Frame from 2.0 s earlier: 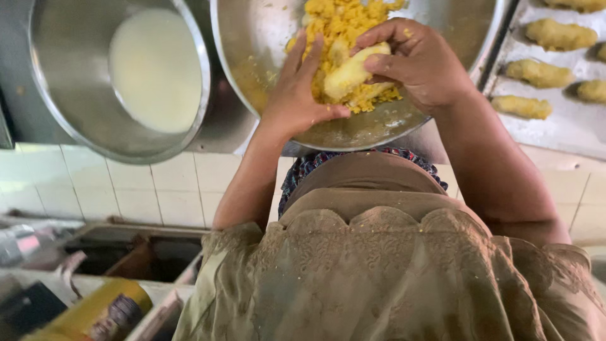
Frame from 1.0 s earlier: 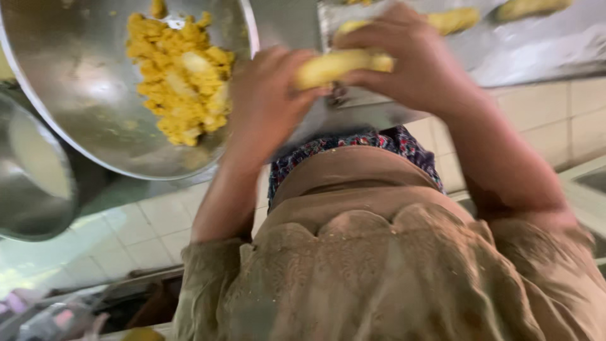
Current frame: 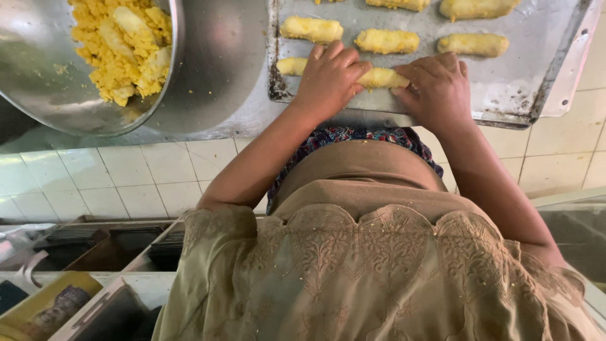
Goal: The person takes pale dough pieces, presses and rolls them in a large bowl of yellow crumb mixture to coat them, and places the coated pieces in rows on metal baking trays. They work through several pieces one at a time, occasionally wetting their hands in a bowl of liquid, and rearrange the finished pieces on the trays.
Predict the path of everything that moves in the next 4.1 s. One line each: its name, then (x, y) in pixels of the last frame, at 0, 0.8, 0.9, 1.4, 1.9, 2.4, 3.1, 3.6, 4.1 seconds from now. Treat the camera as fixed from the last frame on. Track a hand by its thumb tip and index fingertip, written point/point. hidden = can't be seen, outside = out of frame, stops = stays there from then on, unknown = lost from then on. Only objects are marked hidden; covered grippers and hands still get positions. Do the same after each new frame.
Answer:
crumb-coated dough roll: (381, 78) (328, 82) (319, 83) (255, 88) stops
crumb-coated dough roll: hidden hidden hidden hidden (139, 8) (180, 12) outside (128, 33) (158, 33)
right hand: (397, 93)/(402, 73) (219, 36)/(218, 21) (207, 37)/(197, 16) (238, 28)/(226, 5) (122, 29)/(118, 9) outside (139, 16)/outside (190, 61)/(176, 39) (159, 7)/outside

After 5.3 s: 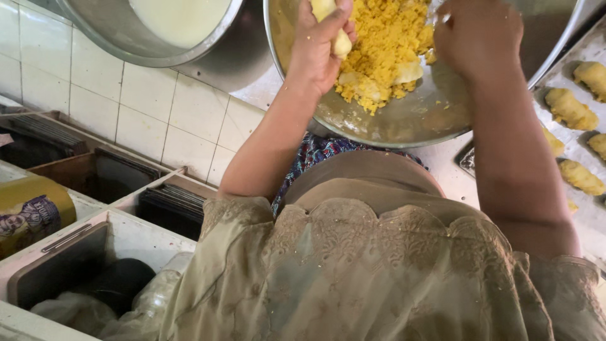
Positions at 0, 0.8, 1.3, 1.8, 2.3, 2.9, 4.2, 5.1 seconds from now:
crumb-coated dough roll: (330, 23) (394, 21) (397, 31) (396, 33) (418, 15) (419, 44) (421, 32) (431, 13)
left hand: (346, 6)/outside outside outside (389, 6)/outside outside (407, 48)/(417, 12) (405, 55)/(405, 25) outside
right hand: (437, 38)/(439, 15) (410, 31)/outside (407, 45)/(431, 35) (407, 49)/(409, 45) (413, 36)/(422, 2) (440, 18)/(430, 13) (434, 51)/(462, 17) (443, 23)/outside

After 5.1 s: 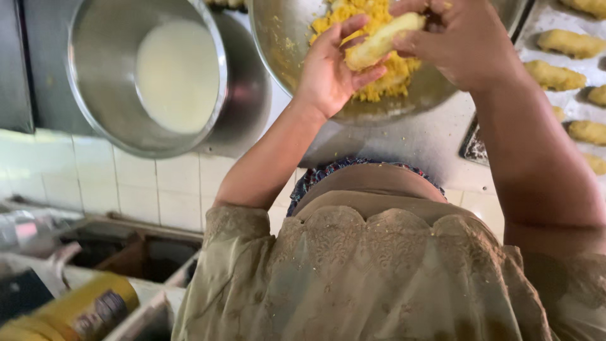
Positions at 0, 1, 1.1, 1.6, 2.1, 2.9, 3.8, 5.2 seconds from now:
crumb-coated dough roll: (383, 41) (591, 171) (584, 172) (574, 171) (568, 168) outside hidden hidden
left hand: (344, 29)/(363, 23) (559, 180)/(590, 153) (557, 181)/(574, 158) (525, 175)/(548, 158) (521, 169)/(542, 151) (557, 111)/(590, 98) (211, 76)/(227, 72) unknown
right hand: (401, 42)/(398, 18) (598, 169)/(602, 161) (587, 172)/(588, 164) (553, 183)/(570, 163) (553, 176)/(566, 157) (572, 104)/(565, 97) (347, 27)/(350, 34) outside

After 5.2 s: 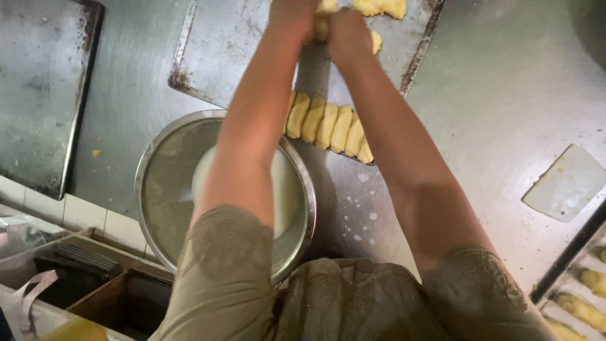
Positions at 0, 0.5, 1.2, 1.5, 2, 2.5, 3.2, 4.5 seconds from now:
small lump of yellow crumb mixture: hidden (407, 21) (396, 206) (401, 221) (315, 209) (264, 221) (314, 274) hidden
short pale dough piece: (322, 27) (301, 55) stops
right hand: (334, 26)/(332, 19) outside (410, 177)/(400, 180) (411, 184)/(407, 188) (334, 174)/(326, 171) (292, 199)/(294, 192) (310, 247)/(318, 236) (353, 246)/(353, 232)

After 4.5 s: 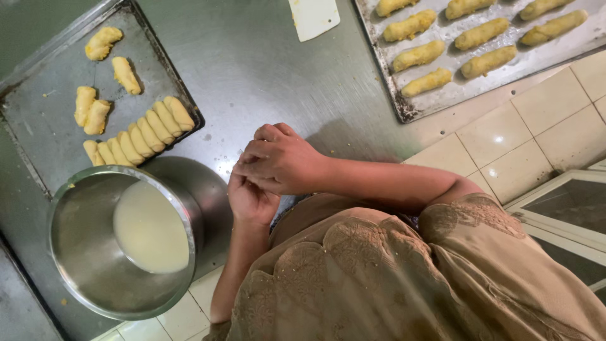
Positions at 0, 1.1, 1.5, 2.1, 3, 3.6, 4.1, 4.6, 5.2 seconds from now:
crumb-coated dough roll: (544, 6) (544, 6) (544, 6) (544, 6) (544, 7) (532, 16) (531, 16) outside outside
left hand: (239, 158)/(255, 146) (241, 154)/(267, 142) (325, 127)/(331, 111) (485, 55)/(489, 41) (476, 56)/(473, 47) (454, 62)/(461, 52) (456, 68)/(459, 38) (476, 43)/(479, 32) (489, 47)/(487, 48)
right hand: (252, 183)/(237, 174) (272, 170)/(265, 155) (339, 132)/(331, 115) (513, 48)/(502, 37) (534, 20)/(526, 14) (529, 34)/(527, 26) (519, 42)/(517, 29) (525, 28)/(520, 14) (508, 44)/(504, 38)

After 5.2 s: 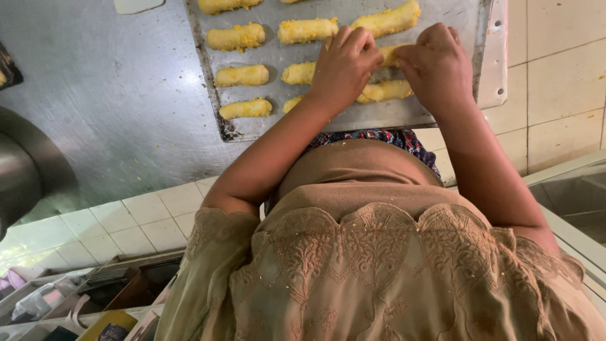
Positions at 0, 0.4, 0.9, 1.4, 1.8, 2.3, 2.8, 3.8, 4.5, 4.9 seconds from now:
crumb-coated dough roll: (391, 55) (394, 54) (392, 19) (392, 19) (392, 19) hidden hidden hidden hidden hidden
left hand: (379, 65)/(375, 65) (375, 59)/(375, 55) (411, 37)/(424, 12) (410, 15)/outside (318, 35)/(315, 24) (197, 144)/(197, 129) (136, 188)/(133, 175) (27, 140)/(5, 126) (7, 171)/outside (7, 175)/outside
right hand: (406, 64)/(402, 57) (410, 60)/(409, 46) (413, 55)/(421, 35) (428, 19)/outside (334, 28)/(322, 15) (216, 120)/(202, 115) (157, 170)/(147, 165) (70, 88)/(61, 85) (37, 105)/(31, 112) (43, 114)/(38, 123)

